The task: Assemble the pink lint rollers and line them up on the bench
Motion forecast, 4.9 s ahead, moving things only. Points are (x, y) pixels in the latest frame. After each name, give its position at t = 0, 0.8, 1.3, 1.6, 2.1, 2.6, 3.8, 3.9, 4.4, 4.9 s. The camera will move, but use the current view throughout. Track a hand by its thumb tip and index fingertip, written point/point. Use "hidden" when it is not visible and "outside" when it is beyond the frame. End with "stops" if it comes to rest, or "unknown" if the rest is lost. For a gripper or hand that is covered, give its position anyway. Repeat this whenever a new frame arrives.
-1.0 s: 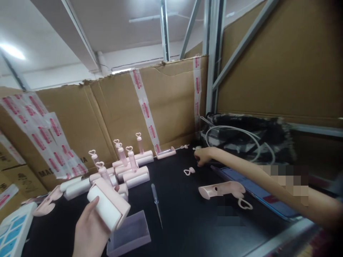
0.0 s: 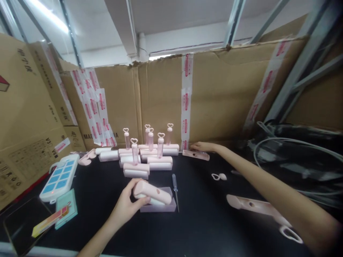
pink lint roller head with white roll: (153, 194) (156, 193) (165, 199) (166, 202) (164, 204) (164, 204) (168, 208) stops
clear purple roller cover: (161, 203) (161, 203) (161, 203) (161, 203) (167, 211) (168, 213) (166, 219) stops
translucent pink handle tube: hidden (181, 153) (174, 167) (167, 178) (167, 187) (165, 186) (168, 186) (166, 189) stops
pink heart-shaped cap: (219, 176) (219, 176) (219, 176) (219, 176) (219, 176) hidden (171, 165) (169, 170) stops
left hand: (148, 198)/(143, 182) (158, 197)/(151, 187) (158, 207)/(152, 195) (160, 206)/(155, 194) (157, 206)/(156, 192) (158, 209)/(156, 200) (156, 166)/(177, 191) (156, 166)/(177, 188) (169, 169)/(168, 190) (166, 174)/(174, 193)
right hand: (190, 150)/(191, 151) (183, 143)/(179, 140) (175, 154)/(173, 149) (167, 176)/(165, 167) (166, 187)/(162, 178) (164, 189)/(160, 185) (165, 167)/(162, 168) (160, 172)/(154, 169) (160, 179)/(145, 177) (157, 175)/(149, 173)

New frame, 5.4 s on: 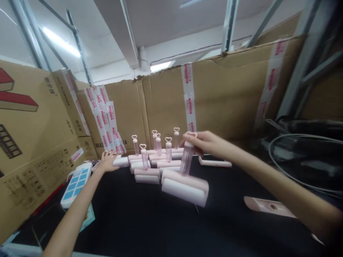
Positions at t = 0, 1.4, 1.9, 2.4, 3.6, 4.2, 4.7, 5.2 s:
pink lint roller head with white roll: (185, 187) (189, 163) stops
translucent pink handle tube: (187, 158) (187, 149) stops
white lint roll: (121, 162) (204, 198) (202, 194) hidden (189, 185) (173, 181) (159, 179) (175, 185)
clear purple roller cover: hidden (188, 163) (189, 212) (181, 208) stops
pink roller frame: (215, 162) (215, 162) (215, 162) (215, 162) (215, 162) (215, 162) (208, 162) (193, 188)
left hand: (119, 167)/(120, 156) (173, 173)/(184, 164) (190, 207)/(183, 174) (180, 177)/(180, 174) (178, 177)/(183, 173) (169, 174)/(173, 170) (158, 164)/(162, 161) (164, 163)/(168, 166)
right hand: (182, 136)/(183, 148) (200, 172)/(194, 172) (196, 168)/(195, 170) unknown

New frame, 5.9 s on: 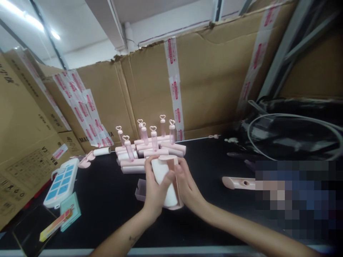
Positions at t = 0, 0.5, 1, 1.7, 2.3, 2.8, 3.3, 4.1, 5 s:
white lint roll: (165, 183) (162, 216) (162, 232) (153, 175) (147, 191) (156, 195) (152, 193) (155, 193) (157, 199)
clear purple roller cover: (142, 190) (142, 190) (142, 190) (153, 194) (149, 196) (155, 198) (154, 198) (156, 197) (157, 205)
pink roller frame: (177, 183) (177, 216) (176, 224) (152, 165) (144, 186) (154, 186) (151, 186) (150, 187) (157, 192)
translucent pink handle tube: hidden hidden hidden hidden hidden hidden (163, 189) hidden (155, 178)
left hand: (167, 165)/(157, 157) (178, 242)/(174, 197) (164, 251)/(165, 196) (142, 204)/(140, 167) (146, 204)/(145, 175) (145, 200)/(145, 175) (146, 199)/(145, 179) (147, 197)/(145, 180) (156, 204)/(139, 159)
right hand: (177, 164)/(168, 156) (180, 227)/(167, 216) unknown

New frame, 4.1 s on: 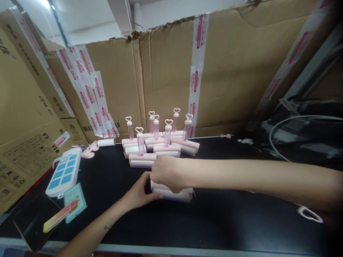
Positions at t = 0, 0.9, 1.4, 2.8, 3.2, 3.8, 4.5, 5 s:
white lint roll: (170, 192) (192, 209) (202, 214) (190, 219) (188, 219) (125, 201) (110, 151) (116, 151)
clear purple roller cover: (173, 197) (183, 209) (193, 214) (187, 218) (184, 217) (125, 196) hidden hidden
pink roller frame: (166, 186) (199, 203) (209, 208) (197, 215) (193, 214) (126, 191) (108, 147) (116, 147)
translucent pink handle tube: hidden (177, 177) (188, 182) (186, 185) (185, 188) (106, 160) (104, 139) (109, 137)
pink heart-shaped cap: (226, 136) (226, 136) hidden (185, 160) (184, 161) (94, 136) (100, 125) (105, 126)
left hand: (162, 196)/(157, 178) (181, 208)/(156, 155) (199, 166)/(200, 168) (174, 156)/(188, 169) unknown
right hand: (170, 185)/(166, 190) (217, 128)/(220, 131) (225, 133)/(226, 131) (173, 163)/(159, 169) (174, 164)/(160, 165) (172, 167)/(160, 161) (253, 191)/(234, 186) (266, 187)/(252, 179)

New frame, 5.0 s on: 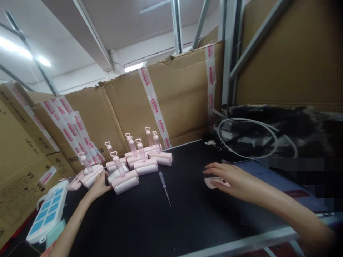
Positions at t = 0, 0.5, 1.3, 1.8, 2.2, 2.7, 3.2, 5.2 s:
white lint roll: hidden hidden (170, 171) (159, 178) (157, 184) (155, 183) (158, 190) (134, 183)
clear purple roller cover: hidden hidden (141, 187) (137, 195) stops
pink roller frame: (220, 183) (182, 160) (182, 160) (182, 160) (182, 160) (182, 160) (182, 160) (156, 185)
right hand: (210, 181)/(203, 176) (180, 172)/(169, 160) (164, 156)/(162, 159) (160, 160)/(160, 160) (163, 163)/(160, 158) (161, 166)/(164, 166) (159, 172)/(153, 165) (153, 165)/(149, 167)

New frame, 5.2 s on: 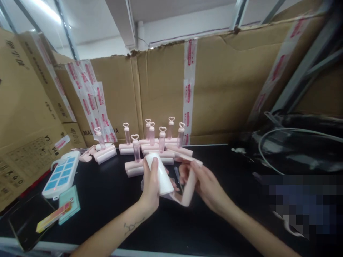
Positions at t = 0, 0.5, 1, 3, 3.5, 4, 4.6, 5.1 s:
white lint roll: (160, 174) (174, 188) (176, 191) (196, 247) (186, 187) (179, 186) (176, 171) (171, 198)
clear purple roller cover: (144, 186) (144, 186) (144, 186) (144, 186) (144, 186) (144, 186) (158, 186) (171, 208)
pink roller frame: (189, 184) (192, 197) (193, 200) (217, 254) (199, 180) (187, 169) (175, 159) (167, 186)
left hand: (157, 158)/(158, 159) (170, 168)/(171, 165) (176, 171)/(171, 162) unknown
right hand: (190, 161)/(178, 161) (189, 168)/(173, 160) (192, 169)/(177, 160) outside/(209, 254) (220, 218)/(210, 155) (201, 215)/(189, 170) (180, 164)/(177, 156) (171, 193)/(165, 185)

